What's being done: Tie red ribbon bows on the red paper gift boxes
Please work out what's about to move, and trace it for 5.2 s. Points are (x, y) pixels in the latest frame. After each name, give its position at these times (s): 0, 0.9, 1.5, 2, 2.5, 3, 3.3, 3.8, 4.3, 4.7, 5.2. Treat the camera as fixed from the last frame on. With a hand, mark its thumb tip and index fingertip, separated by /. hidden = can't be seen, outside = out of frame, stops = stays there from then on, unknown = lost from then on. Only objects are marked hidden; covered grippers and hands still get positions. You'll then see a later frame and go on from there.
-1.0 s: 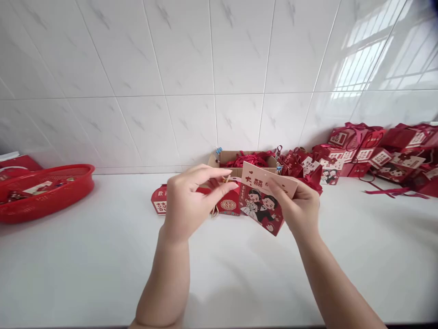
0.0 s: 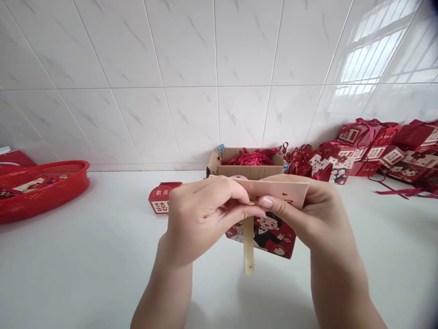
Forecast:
gift box with cartoon wedding couple: (266, 219) (273, 226) (273, 221) (277, 219) (275, 221) (275, 211) (274, 207) (273, 207) (272, 210) (273, 220) (293, 195)
gold handle strap: (249, 242) (266, 280) (280, 250) (260, 249) (247, 264) (251, 237) (252, 236) (258, 237) (254, 224) (262, 236) (280, 187)
left hand: (266, 209)/(254, 211) (262, 223)/(270, 242) (266, 210)/(277, 219) (266, 204)/(277, 216) (261, 209)/(281, 229) (248, 193)/(276, 206) (245, 189)/(272, 199) (254, 190)/(269, 193) (265, 187)/(252, 179) (271, 191)/(256, 197) (284, 217)/(254, 210)
right hand: (259, 199)/(251, 186) (262, 212)/(263, 212) (267, 196)/(263, 195) (270, 198)/(269, 197) (269, 206)/(275, 204) (274, 190)/(270, 190) (274, 190)/(267, 189) (271, 193)/(264, 192) (268, 205)/(269, 196) (269, 197)/(277, 196) (302, 163)/(311, 176)

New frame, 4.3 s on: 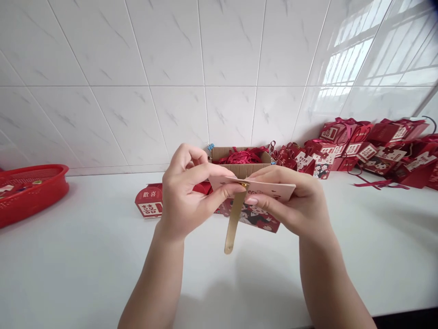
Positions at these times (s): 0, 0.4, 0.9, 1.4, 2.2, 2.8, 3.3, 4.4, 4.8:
gift box with cartoon wedding couple: (252, 205) (254, 214) (273, 190) (263, 200) (248, 211) (252, 214) (252, 212) (259, 203) (262, 208)
gold handle strap: (235, 219) (243, 231) (261, 183) (215, 164) (215, 203) (221, 202) (221, 202) (240, 232) (242, 238)
left hand: (246, 184)/(233, 177) (251, 188)/(238, 194) (265, 212)/(238, 207) (194, 159)/(203, 161) (224, 187)/(230, 179) (243, 196)/(248, 202) (239, 197)/(248, 201) (244, 209)/(255, 217) (242, 206)/(257, 220)
right hand: (247, 201)/(249, 193) (249, 193)/(258, 192) (279, 160)/(289, 172) (258, 175)/(269, 181) (247, 225)/(256, 224) (247, 216)/(261, 213) (249, 217)/(262, 216) (256, 215)/(259, 209) (256, 218)/(258, 212)

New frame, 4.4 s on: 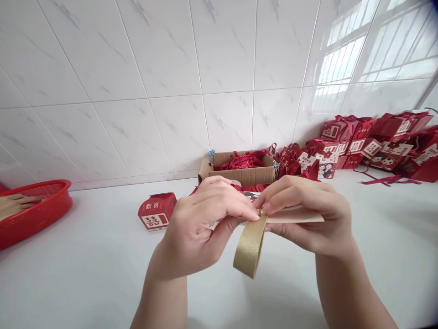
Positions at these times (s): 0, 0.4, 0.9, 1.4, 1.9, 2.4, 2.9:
gift box with cartoon wedding couple: (267, 214) (271, 220) (273, 223) (276, 218) (269, 215) (256, 221) (255, 234)
gold handle strap: (249, 248) (252, 254) (251, 253) (255, 234) (255, 221) (240, 198) (262, 214)
left hand: (251, 221)/(264, 230) (249, 218)/(267, 234) (245, 214)/(266, 235) (251, 209)/(273, 218) (251, 209)/(268, 206) (238, 199)/(246, 183) (245, 199)/(248, 175)
right hand: (265, 227)/(268, 220) (265, 231)/(266, 224) (265, 230)/(266, 228) (266, 221)/(270, 214) (264, 204)/(273, 205) (251, 200)/(259, 200) (268, 217)/(272, 225)

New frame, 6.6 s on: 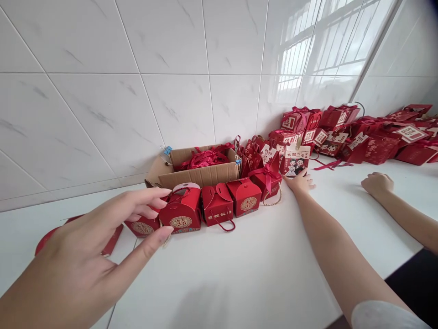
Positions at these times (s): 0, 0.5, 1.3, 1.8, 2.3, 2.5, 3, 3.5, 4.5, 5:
gift box with cartoon wedding couple: (296, 161) (288, 161) (285, 182) stops
gold handle strap: (299, 143) (290, 144) stops
red gift box with rounded flaps: (82, 233) (82, 233) (82, 233) (64, 249) (180, 286) (193, 277) (192, 276) (193, 272) (191, 278) (188, 279)
red satin ribbon: hidden hidden hidden hidden hidden hidden (199, 166) (269, 217) (277, 264) (238, 285)
right hand: (282, 174)/(308, 170) (278, 176)/(298, 167) (310, 194)/(313, 189) (308, 199)/(312, 192) (309, 195)/(308, 189) (269, 176)/(267, 173) (201, 167)/(199, 167) (269, 203)/(270, 204) (236, 227)/(239, 229) (215, 248)/(207, 246)

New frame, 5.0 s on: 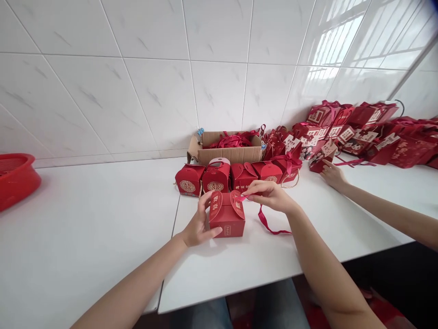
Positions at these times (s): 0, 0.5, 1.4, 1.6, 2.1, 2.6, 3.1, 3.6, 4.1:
red gift box with rounded flaps: (227, 215) (227, 216) (231, 220) (231, 219) (235, 227) (235, 225) (242, 228) (244, 230) (244, 230)
red satin ribbon: (264, 220) (266, 220) (269, 225) (268, 228) (268, 233) (264, 230) (270, 237) (272, 238) (273, 239)
left hand: (221, 229)/(214, 194) (222, 206)/(228, 195) (231, 201)/(229, 207) (223, 189)/(222, 195) (234, 207)/(234, 210) (227, 213)/(220, 211) (227, 206)/(225, 206) (228, 208)/(226, 206) (234, 199)/(225, 214)
right hand: (248, 197)/(241, 196) (253, 195)/(245, 197) (244, 202)/(234, 199) (241, 200)/(229, 192) (240, 203)/(237, 210) (240, 199)/(243, 207) (237, 207)/(245, 216) (237, 204)/(243, 214) (236, 205)/(237, 214)

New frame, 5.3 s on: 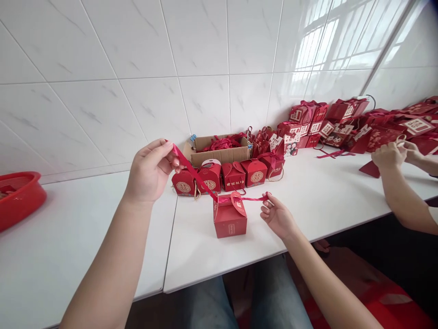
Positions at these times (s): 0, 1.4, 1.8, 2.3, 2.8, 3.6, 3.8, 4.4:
red satin ribbon: (209, 190) (209, 173) (208, 173) (210, 174) (217, 168) (222, 164) (222, 167) (231, 175)
left hand: (173, 145)/(174, 157) (204, 135)/(201, 123) (204, 129)/(199, 130) (209, 130)/(203, 131) (223, 127)/(217, 127) (227, 129)/(223, 117) (222, 131)/(215, 116) (230, 178)/(228, 176)
right hand: (267, 193)/(267, 199) (237, 145)/(235, 153) (239, 137)/(243, 152) (236, 135)/(245, 153) (229, 133)/(229, 145) (217, 135)/(221, 152) (217, 138)/(220, 148) (221, 154)/(226, 163)

